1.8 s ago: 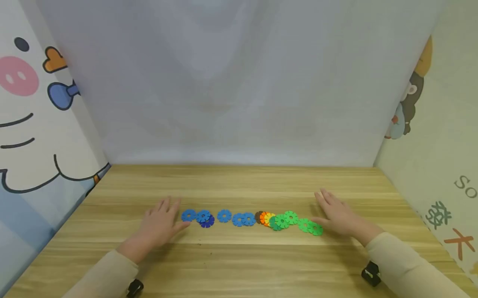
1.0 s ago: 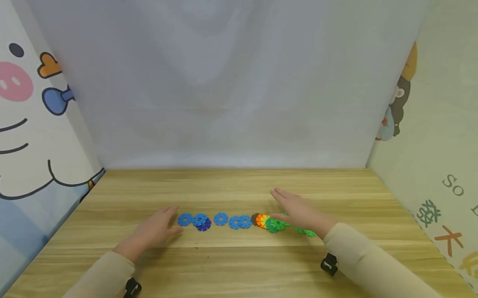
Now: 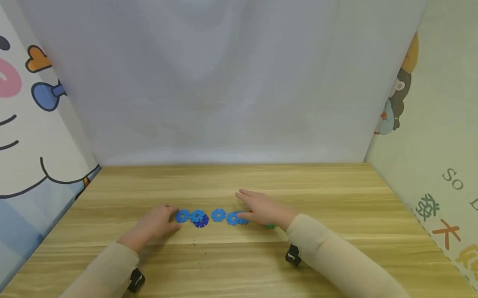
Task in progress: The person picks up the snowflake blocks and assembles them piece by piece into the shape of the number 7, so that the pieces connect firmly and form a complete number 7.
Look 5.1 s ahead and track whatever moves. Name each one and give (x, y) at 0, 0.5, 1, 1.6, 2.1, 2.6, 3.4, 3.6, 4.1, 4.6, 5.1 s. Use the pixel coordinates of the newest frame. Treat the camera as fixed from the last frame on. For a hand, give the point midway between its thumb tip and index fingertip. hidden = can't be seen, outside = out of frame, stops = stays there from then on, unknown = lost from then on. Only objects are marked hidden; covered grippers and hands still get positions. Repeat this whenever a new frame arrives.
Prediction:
light blue snowflake disc: (183, 216) (183, 216) (183, 218) (182, 212) (184, 213) (195, 209) (208, 208) (208, 209) stops
light blue snowflake disc: (197, 216) (197, 216) (197, 216) (197, 217) (201, 217) (217, 206) (229, 207) stops
left hand: (181, 213) (182, 214) (184, 215) (180, 212) (183, 214) (193, 211) (207, 211) (208, 211) stops
right hand: (234, 201) (222, 204) (211, 209) (198, 216) (202, 212) (214, 201) (228, 200) stops

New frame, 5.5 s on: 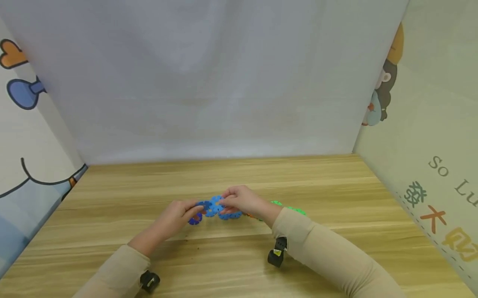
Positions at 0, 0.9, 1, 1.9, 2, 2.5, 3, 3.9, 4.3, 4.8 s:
light blue snowflake disc: (203, 205) (203, 204) (205, 204) (208, 198) (209, 199) (214, 202) (211, 202) (208, 223) stops
light blue snowflake disc: (217, 203) (217, 203) (217, 203) (219, 197) (221, 199) (224, 200) (218, 203) (216, 222) stops
light blue snowflake disc: (235, 214) (235, 214) (235, 214) (235, 214) (235, 214) (235, 214) (235, 214) (235, 214) (243, 223) (240, 216)
left hand: (204, 207) (205, 206) (206, 206) (210, 202) (211, 202) (227, 198) (223, 199) (221, 220) stops
right hand: (217, 198) (218, 200) (219, 200) (221, 194) (222, 194) (225, 196) (236, 198) (237, 219) (238, 219) (236, 209)

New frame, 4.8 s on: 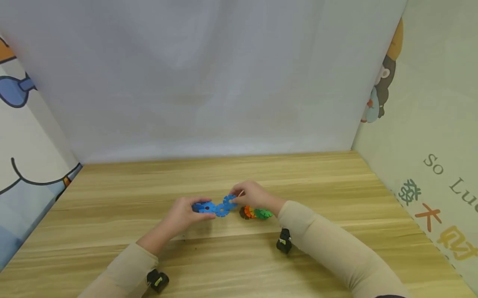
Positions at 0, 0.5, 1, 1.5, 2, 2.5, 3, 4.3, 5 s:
light blue snowflake disc: (231, 202) (229, 202) (228, 203) (226, 204) (224, 203) (224, 205) (224, 206) (222, 209) (215, 197)
right hand: (228, 197) (228, 199) (228, 199) (226, 201) (224, 200) (225, 203) (225, 204) (224, 207) (220, 198)

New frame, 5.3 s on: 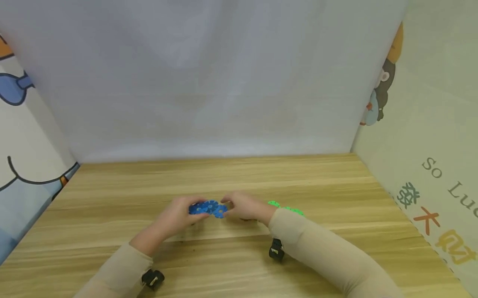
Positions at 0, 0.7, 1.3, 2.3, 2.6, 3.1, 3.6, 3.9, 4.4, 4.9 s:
light blue snowflake disc: (194, 209) (193, 211) (195, 210) (197, 206) (198, 207) (197, 206) hidden hidden hidden (177, 199)
light blue snowflake disc: (202, 209) (201, 210) (203, 210) (205, 206) (205, 208) (203, 207) (197, 201) (194, 202) (190, 203) (185, 198)
light blue snowflake disc: (220, 212) (224, 213) (230, 203) (228, 201) (227, 205) (224, 204) (219, 201) (216, 201) (212, 203) (202, 196)
light blue snowflake disc: (211, 206) (209, 209) (212, 208) (215, 202) (216, 205) (213, 204) (208, 199) (205, 200) (200, 203) (193, 196)
left hand: (208, 204) (208, 209) (210, 208) (213, 203) (213, 206) (212, 206) (209, 197) (205, 197) (200, 200) (190, 196)
right hand: (220, 205) (220, 210) (228, 197) (227, 194) (226, 197) (223, 196) (220, 193) (218, 194) (213, 196) (208, 208)

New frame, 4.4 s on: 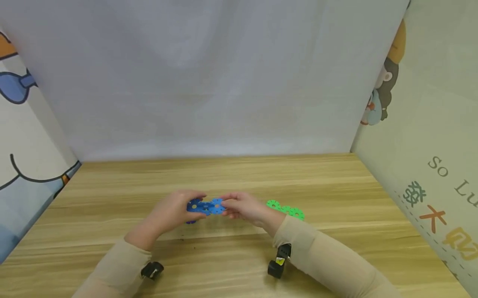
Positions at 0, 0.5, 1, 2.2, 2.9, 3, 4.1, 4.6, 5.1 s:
light blue snowflake disc: hidden (183, 202) (196, 204) hidden hidden hidden (197, 201) (196, 205) (195, 210)
light blue snowflake disc: (196, 206) (191, 201) (203, 203) (213, 209) hidden hidden hidden hidden hidden
light blue snowflake disc: hidden (208, 209) (233, 218) (253, 205) (248, 208) (248, 208) (244, 207) (244, 209) (240, 215)
light blue snowflake disc: (217, 206) (207, 199) (220, 199) (232, 208) (235, 214) (235, 214) (235, 208) (234, 210) hidden
light blue snowflake disc: (206, 206) (198, 199) (211, 200) (222, 208) (224, 216) (225, 216) hidden hidden hidden
left hand: (205, 203) (195, 199) (209, 199) (224, 206) (232, 212) (235, 212) (235, 203) (236, 206) (236, 212)
right hand: (219, 198) (214, 211) (232, 214) (250, 206) (244, 210) (244, 209) (245, 208) (244, 211) (241, 216)

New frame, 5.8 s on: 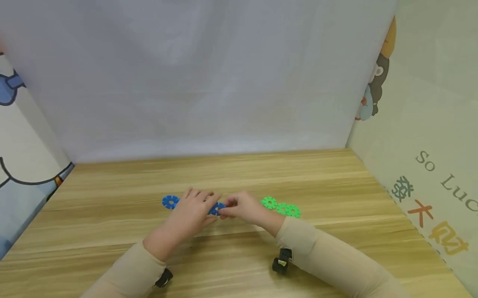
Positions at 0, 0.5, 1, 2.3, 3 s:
light blue snowflake disc: (171, 202) (162, 202) (145, 206) (116, 224) (132, 228)
light blue snowflake disc: (218, 209) (210, 209) (196, 205) (173, 212) (187, 217)
dark blue snowflake disc: hidden hidden (181, 220) (181, 220) (219, 224)
left hand: (218, 204) (210, 205) (195, 200) (174, 207) (186, 212)
right hand: (218, 209) (211, 208) (208, 202) (185, 234) (216, 218)

